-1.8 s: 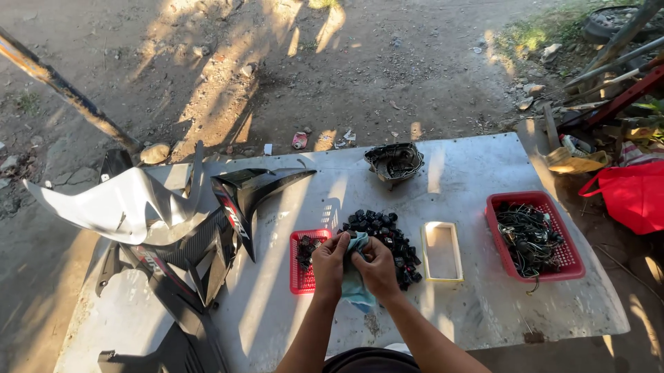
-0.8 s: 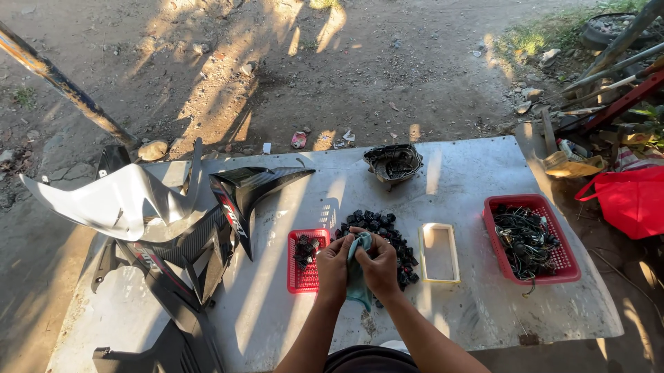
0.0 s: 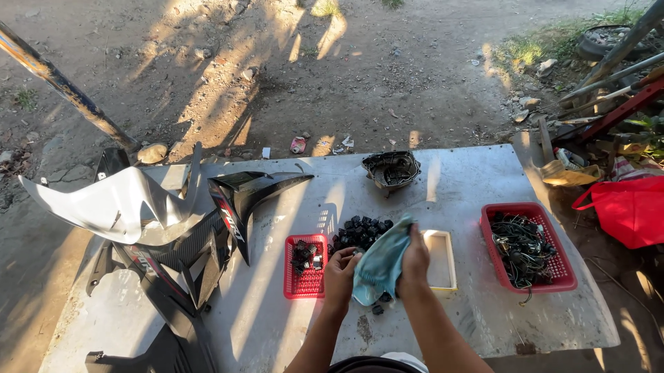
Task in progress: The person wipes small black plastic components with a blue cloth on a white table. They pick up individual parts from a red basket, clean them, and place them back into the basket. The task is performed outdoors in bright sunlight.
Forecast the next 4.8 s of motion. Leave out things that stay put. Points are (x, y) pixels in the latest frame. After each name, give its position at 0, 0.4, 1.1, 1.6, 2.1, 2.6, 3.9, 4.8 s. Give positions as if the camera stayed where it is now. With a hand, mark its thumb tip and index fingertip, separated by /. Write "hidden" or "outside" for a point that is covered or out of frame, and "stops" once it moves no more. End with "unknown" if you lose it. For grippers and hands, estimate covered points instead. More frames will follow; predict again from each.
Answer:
blue cloth: (381, 263) (368, 250) (360, 252) (355, 256) (354, 255) (367, 258) (404, 262) (414, 245)
left hand: (359, 256)/(355, 250) (369, 254)/(373, 248) (348, 253)/(349, 237) (346, 254)/(346, 243) (345, 255)/(344, 249) (354, 258)/(354, 256) (404, 264)/(400, 256) (359, 251)/(359, 251)
right hand: (418, 227)/(403, 229) (380, 234)/(383, 245) (371, 242)/(371, 237) (356, 247)/(360, 246) (363, 249)/(363, 253) (374, 245)/(376, 257) (412, 260)/(405, 257) (429, 223)/(438, 219)

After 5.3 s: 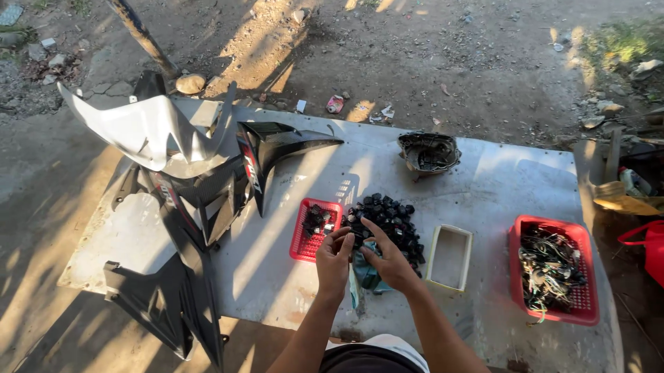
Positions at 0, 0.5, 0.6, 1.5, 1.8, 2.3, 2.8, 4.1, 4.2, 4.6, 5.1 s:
blue cloth: (362, 271) (326, 255) (321, 255) (328, 251) (331, 246) (335, 253) (341, 254) (355, 236) (358, 229) (370, 207) (362, 220)
small black plastic switch: (345, 234) (322, 223) (321, 222) (333, 221) (332, 216) hidden hidden hidden hidden hidden hidden
small black plastic switch: hidden hidden hidden hidden hidden hidden (347, 218) (358, 200) (361, 192) (366, 187) (355, 180)
left hand: (351, 234)/(348, 229) (318, 223)/(318, 218) (317, 224)/(315, 218) (337, 221)/(332, 219) (330, 217)/(330, 216) (334, 226)/(338, 226) (347, 217)/(344, 216) (356, 203)/(357, 196) (360, 195)/(360, 187) (366, 189)/(363, 177) (360, 182)/(359, 170)
right hand: (362, 244)/(363, 215) (329, 233)/(328, 223) (327, 234)/(326, 223) (334, 223)/(336, 221) (334, 220)/(336, 219) (345, 231)/(345, 230) (351, 224)/(354, 218) (361, 207)/(360, 198) (365, 201)/(363, 192) (379, 195)/(385, 182) (372, 203)/(364, 197)

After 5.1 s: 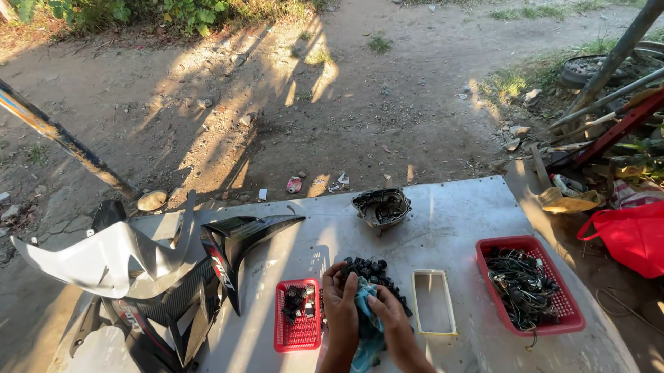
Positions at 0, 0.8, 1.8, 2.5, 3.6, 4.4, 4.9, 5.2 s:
blue cloth: (366, 321) (375, 286) (345, 297) (352, 302) (351, 310) (360, 317) (358, 317) (353, 324)
small black plastic switch: (345, 277) hidden hidden hidden (349, 292) (348, 294) (338, 298) (338, 297)
left hand: (352, 277)/(347, 263) (380, 297)/(376, 279) (348, 296)/(356, 283) (348, 297)/(357, 289) (340, 293)/(354, 295) (350, 297)/(356, 289) (350, 299)/(345, 288) (344, 296)/(351, 293)
right hand: (371, 298)/(361, 291) (389, 290)/(381, 274) (360, 293)/(359, 279) (354, 299)/(356, 283) (352, 309)/(352, 298) (361, 300)/(364, 294) (364, 299)/(359, 283) (359, 309)/(357, 290)

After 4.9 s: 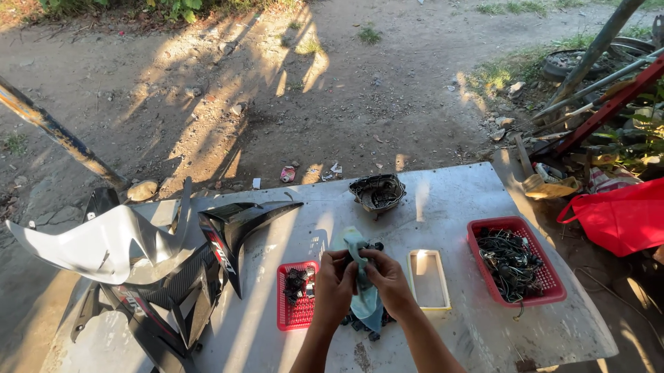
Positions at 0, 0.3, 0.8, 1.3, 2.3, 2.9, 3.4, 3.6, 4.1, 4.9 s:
blue cloth: (361, 284) (357, 290) (366, 294) (361, 304) (357, 297) (358, 302) (365, 291) (363, 300) (368, 300) (371, 293)
small black plastic switch: (343, 265) (344, 264) (348, 275) (344, 276) (340, 274) (340, 271) (352, 276) (345, 273) (353, 278) (356, 278)
left hand: (355, 265)/(349, 256) (350, 262)/(355, 259) (356, 276)/(351, 271) (354, 275)/(350, 271) (348, 268)/(348, 271) (348, 267)/(347, 266) (360, 273)/(357, 277) (352, 270)/(351, 272) (365, 276)/(362, 277) (364, 274)/(361, 279)
right hand: (365, 267)/(360, 253) (361, 276)/(359, 259) (369, 282)/(364, 271) (363, 283)/(353, 265) (356, 275)/(353, 272) (357, 282)/(353, 265) (366, 272)/(363, 271) (361, 283)/(359, 269) (368, 275)/(367, 267) (370, 276)/(373, 265)

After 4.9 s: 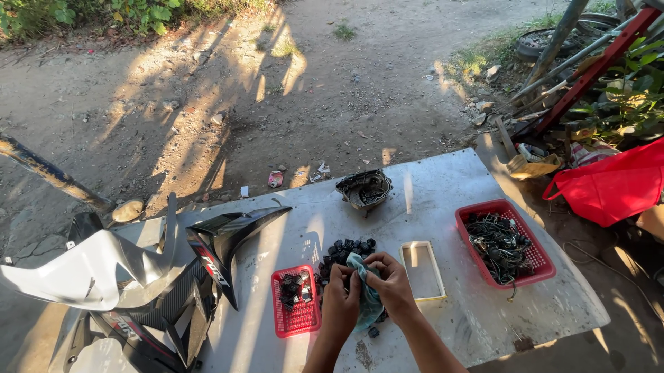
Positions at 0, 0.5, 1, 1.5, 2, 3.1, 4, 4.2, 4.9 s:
left hand: (357, 274)/(354, 280) (349, 270)/(349, 274) (344, 272)/(346, 274) (349, 272)/(345, 268) (355, 275)/(348, 267) (351, 271)/(350, 263) (358, 271)/(355, 265) (350, 269)/(347, 260) (351, 271)/(347, 262)
right hand: (364, 275)/(365, 264) (360, 275)/(356, 271) (357, 278)/(351, 272) (360, 284)/(355, 270) (364, 274)/(360, 270) (363, 279)/(360, 261) (368, 268)/(358, 268) stops

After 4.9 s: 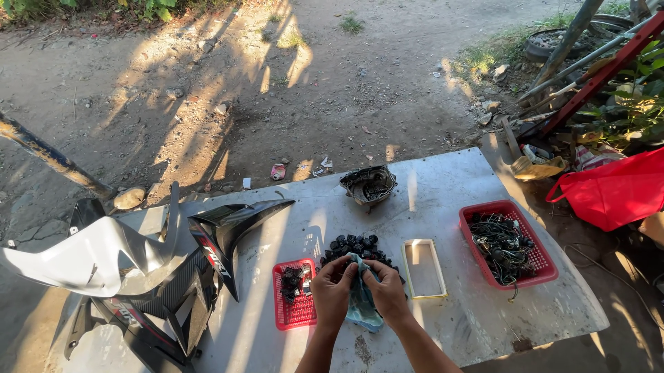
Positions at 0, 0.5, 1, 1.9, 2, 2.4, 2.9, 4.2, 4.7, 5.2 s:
blue cloth: (360, 294) (357, 290) (364, 290) (383, 283) (383, 282) (389, 285) (386, 287) (357, 300) (349, 307) (351, 307)
small black plastic switch: (343, 269) (338, 268) (347, 273) (369, 276) (366, 273) (371, 278) (371, 276) (337, 282) (331, 285) (331, 289)
left hand: (355, 267)/(351, 257) (348, 265)/(345, 256) (357, 269)/(358, 261) (375, 274)/(379, 268) (373, 271)/(374, 262) (379, 275)/(378, 265) (375, 279)/(377, 264) (350, 281)/(347, 277) (343, 283)/(340, 279) (342, 285)/(339, 283)
right hand: (364, 272)/(358, 265) (359, 275)/(356, 262) (367, 275)/(363, 262) (385, 275)/(380, 262) (384, 280)/(379, 265) (390, 280)/(383, 267) (388, 273)/(382, 265) (358, 294)/(355, 277) (350, 290)/(347, 279) (350, 291)/(348, 282)

